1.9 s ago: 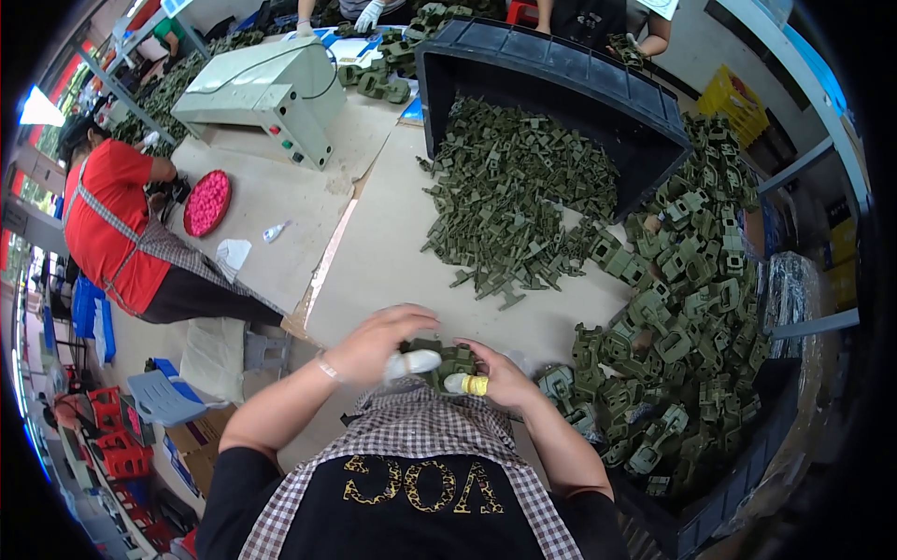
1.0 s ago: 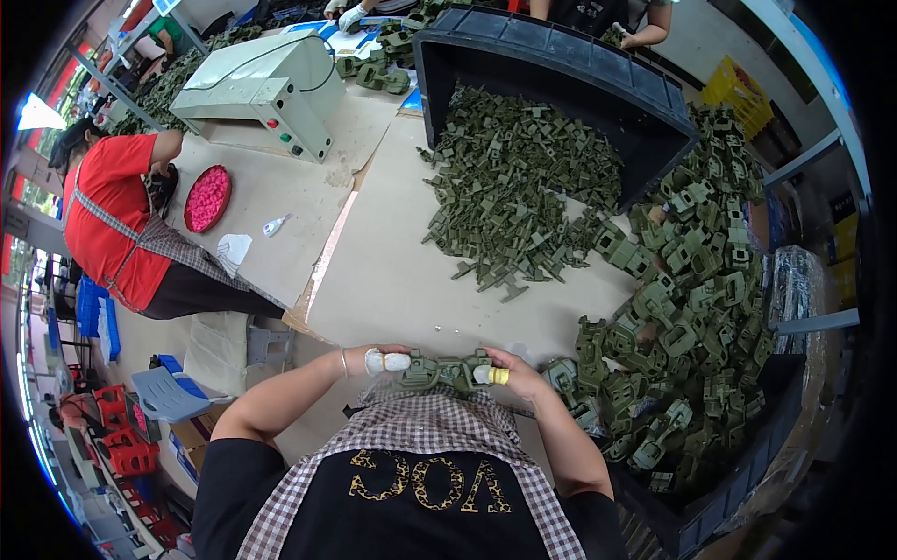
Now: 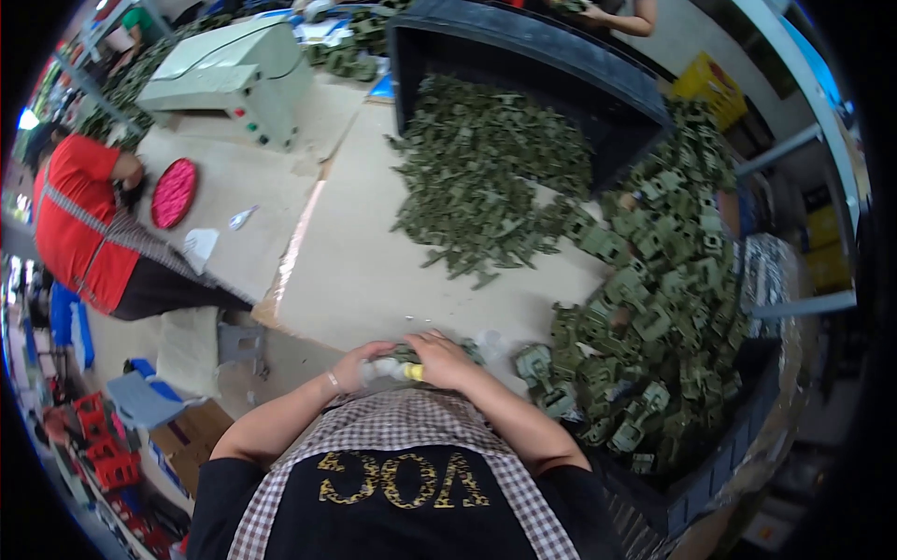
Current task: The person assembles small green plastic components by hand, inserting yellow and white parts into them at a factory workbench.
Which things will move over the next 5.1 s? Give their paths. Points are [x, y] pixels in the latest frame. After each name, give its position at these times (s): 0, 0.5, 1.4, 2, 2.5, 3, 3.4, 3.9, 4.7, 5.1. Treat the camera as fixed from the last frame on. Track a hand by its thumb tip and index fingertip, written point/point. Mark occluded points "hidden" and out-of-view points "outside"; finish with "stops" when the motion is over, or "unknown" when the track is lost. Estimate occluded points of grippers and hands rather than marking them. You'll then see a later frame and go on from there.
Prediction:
green toy vehicle body: [428, 358] [294, 223] [271, 220] stops
green toy vehicle half shell: hidden [562, 316] [516, 312] [409, 277] [400, 293] [422, 284] [418, 277] [456, 274] [319, 335] [313, 337]
green toy vehicle half shell: hidden hidden [530, 308] [447, 324] hidden hidden hidden hidden hidden hidden
left hand: [387, 374]/[393, 347] [314, 249]/[310, 244] [419, 334]/[421, 274] [376, 289]/[399, 280] [382, 284]/[398, 278] [392, 276]/[408, 264] [402, 263]/[427, 257] [425, 275]/[436, 266] [291, 330]/[318, 324] [288, 327]/[318, 323]
right hand: [416, 363]/[410, 331] [552, 330]/[587, 310] [551, 294]/[554, 274] [444, 333]/[459, 277] [454, 330]/[452, 292] [451, 329]/[457, 289] [448, 329]/[462, 273] [478, 322]/[503, 279] [418, 291]/[403, 294] [463, 344]/[448, 349]

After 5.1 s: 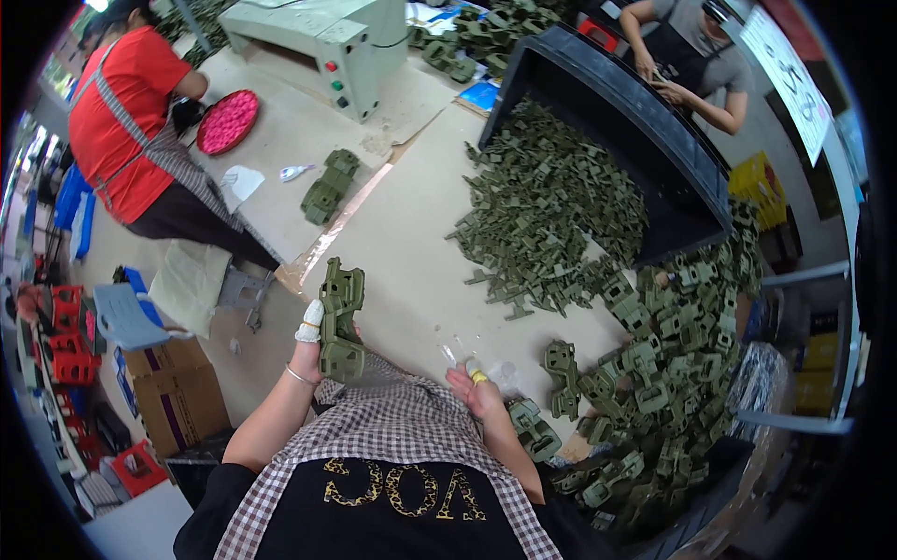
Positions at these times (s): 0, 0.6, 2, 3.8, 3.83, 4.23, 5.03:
green toy vehicle half shell: [341, 322] [408, 333] [371, 282] [432, 385] [430, 381] [461, 382] [422, 308]
green toy vehicle half shell: hidden hidden [467, 354] [466, 331] stops
left hand: [318, 304]/[349, 309] [409, 306]/[429, 330] [364, 239]/[384, 255] [437, 386]/[457, 336] [432, 381]/[451, 337] [441, 396]/[457, 360] [406, 317]/[418, 330]
right hand: [474, 367]/[458, 367] [497, 391]/[504, 353] [499, 333]/[513, 329] [466, 388]/[469, 366] [466, 390]/[470, 368] [480, 386]/[479, 363] [501, 315]/[509, 310]

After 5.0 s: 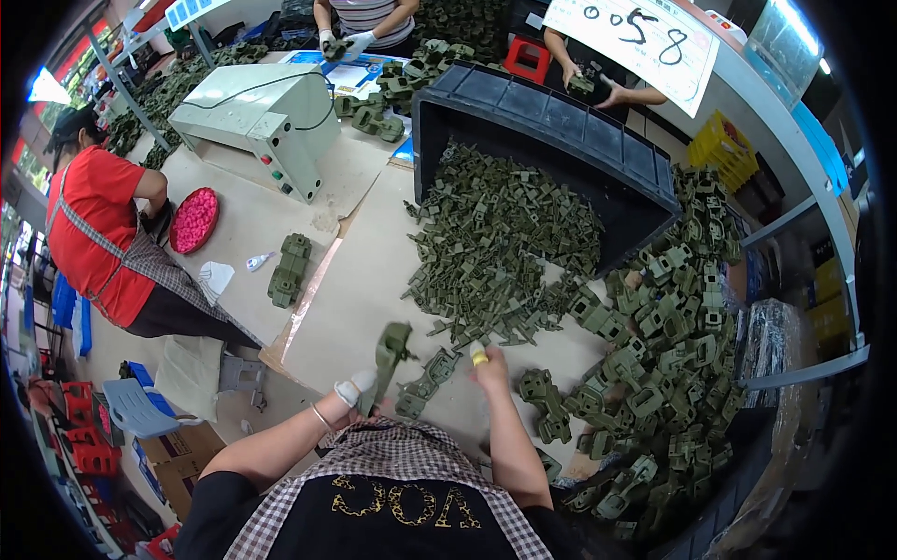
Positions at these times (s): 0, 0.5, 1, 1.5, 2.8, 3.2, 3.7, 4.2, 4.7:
green toy vehicle half shell: [385, 367] [401, 344] [462, 376] [490, 407] [340, 349] [339, 360] [353, 364] [363, 359] [378, 368]
green toy vehicle half shell: [428, 384] [428, 384] [428, 384] [428, 384] [428, 384] [451, 405] [460, 406] [422, 373] [381, 370]
left hand: [371, 378]/[387, 387] [373, 362]/[401, 364] [418, 420]/[416, 374] [436, 446]/[432, 389] [332, 346]/[350, 334] [319, 349]/[348, 341] [331, 352]/[363, 344] [337, 354]/[373, 339] [372, 361]/[399, 340]
right hand: [474, 355]/[482, 348] [487, 361]/[499, 352] [424, 402]/[427, 380] [422, 404]/[420, 385] [413, 396]/[412, 370] [438, 417]/[435, 396] [455, 416]/[471, 390] [436, 425]/[466, 379] [407, 422]/[427, 371]

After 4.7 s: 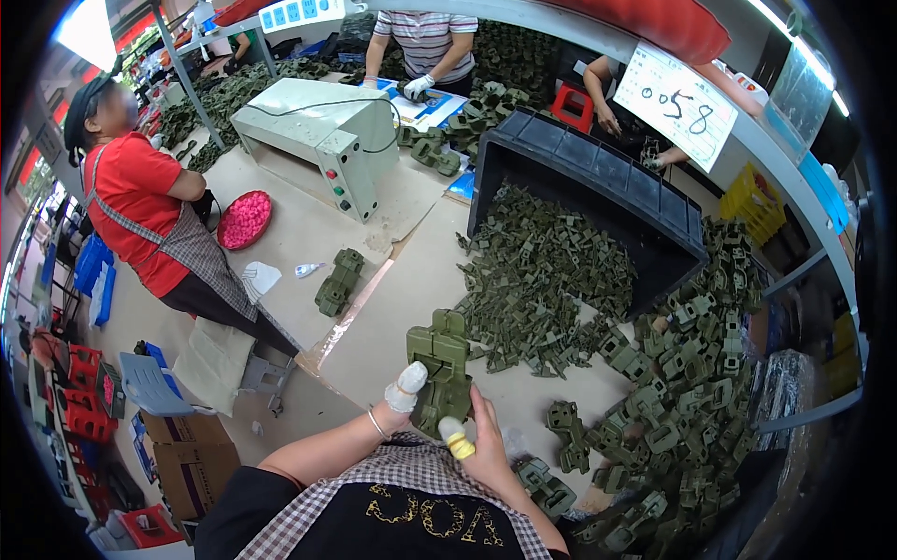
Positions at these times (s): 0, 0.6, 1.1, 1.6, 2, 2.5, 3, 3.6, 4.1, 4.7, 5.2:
green toy vehicle half shell: [429, 378] [431, 373] [426, 377] [415, 377] [454, 416] [434, 450] [451, 440] [450, 449] [439, 385] [366, 289] [366, 289]
green toy vehicle half shell: [450, 371] [453, 367] [446, 372] [423, 370] [459, 408] [438, 446] [453, 437] [453, 444] [438, 378] [361, 287] [361, 287]
green toy vehicle half shell: [568, 435] [568, 435] [568, 435] [568, 435] [568, 435] [568, 435] [568, 435] [568, 435] [568, 435] [534, 430] [458, 426]
green toy vehicle half shell: hidden hidden hidden hidden hidden hidden hidden hidden hidden [540, 439] [469, 427]
left hand: [427, 370]/[451, 356] [439, 372]/[441, 359] [436, 373]/[437, 362] [429, 378]/[446, 368] [435, 416]/[440, 395] [441, 440]/[453, 432] [415, 441]/[428, 428] [434, 452]/[446, 436] [390, 386]/[396, 384] [441, 383]/[445, 364] [474, 406]/[480, 384]
right hand: [447, 432]/[474, 386] [449, 422]/[475, 379] [448, 423]/[470, 382] [447, 425]/[479, 387] [469, 436]/[476, 401] [458, 450]/[464, 425] [489, 442]/[503, 417] [458, 459]/[463, 428] [491, 434]/[511, 405] [551, 426]/[552, 416] [496, 405]/[502, 382]

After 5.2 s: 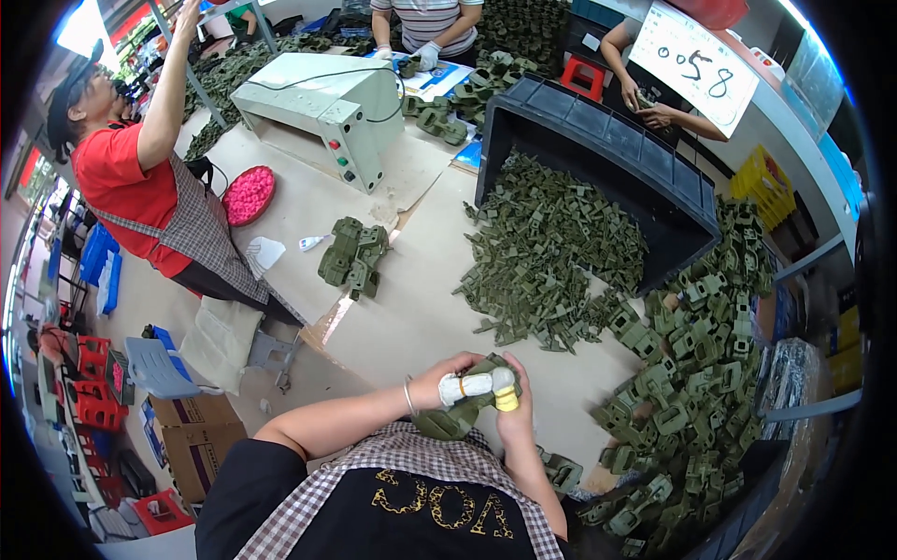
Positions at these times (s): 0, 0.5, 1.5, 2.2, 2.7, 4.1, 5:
green toy vehicle half shell: [462, 402] [404, 346] [430, 378] [453, 424] [458, 419] [467, 378] [466, 314]
green toy vehicle half shell: [474, 402] [521, 420] hidden [506, 380] stops
left hand: [480, 380]/[485, 357] [394, 303]/[412, 305] [441, 358]/[456, 343] [443, 434]/[459, 411] [454, 430]/[465, 404] [420, 400]/[430, 379] [426, 333]/[451, 333]
right hand: [502, 379]/[508, 355] [539, 377]/[552, 367] [486, 382]/[483, 367] [480, 422]/[477, 402] [484, 418]/[480, 402] [500, 387]/[497, 380] [551, 374]/[552, 370]

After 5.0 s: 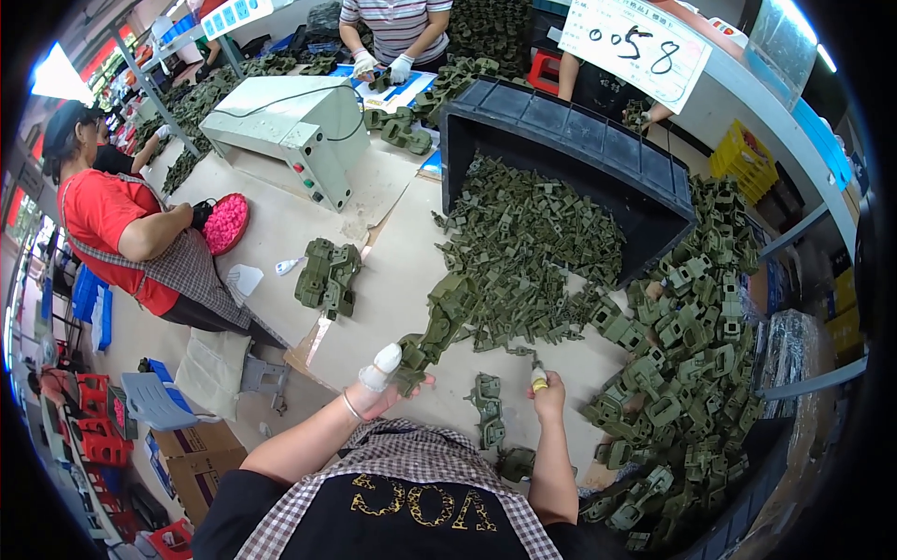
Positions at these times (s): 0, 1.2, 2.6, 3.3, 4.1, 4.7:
green toy vehicle half shell: [436, 330] [514, 408] [449, 371] [407, 375] [422, 390] [424, 386]
green toy vehicle half shell: [488, 409] hidden [486, 411] [418, 381] [432, 406] [432, 402]
left hand: [397, 352]/[425, 348] [417, 426]/[425, 402] [429, 384]/[430, 359] [379, 351]/[419, 332] [419, 373]/[442, 347] [438, 381]/[437, 352]
right hand: [538, 378]/[539, 373] [458, 418]/[457, 399] [483, 443]/[511, 414] [438, 439]/[467, 391] [435, 408]/[472, 358] [433, 393]/[467, 363]

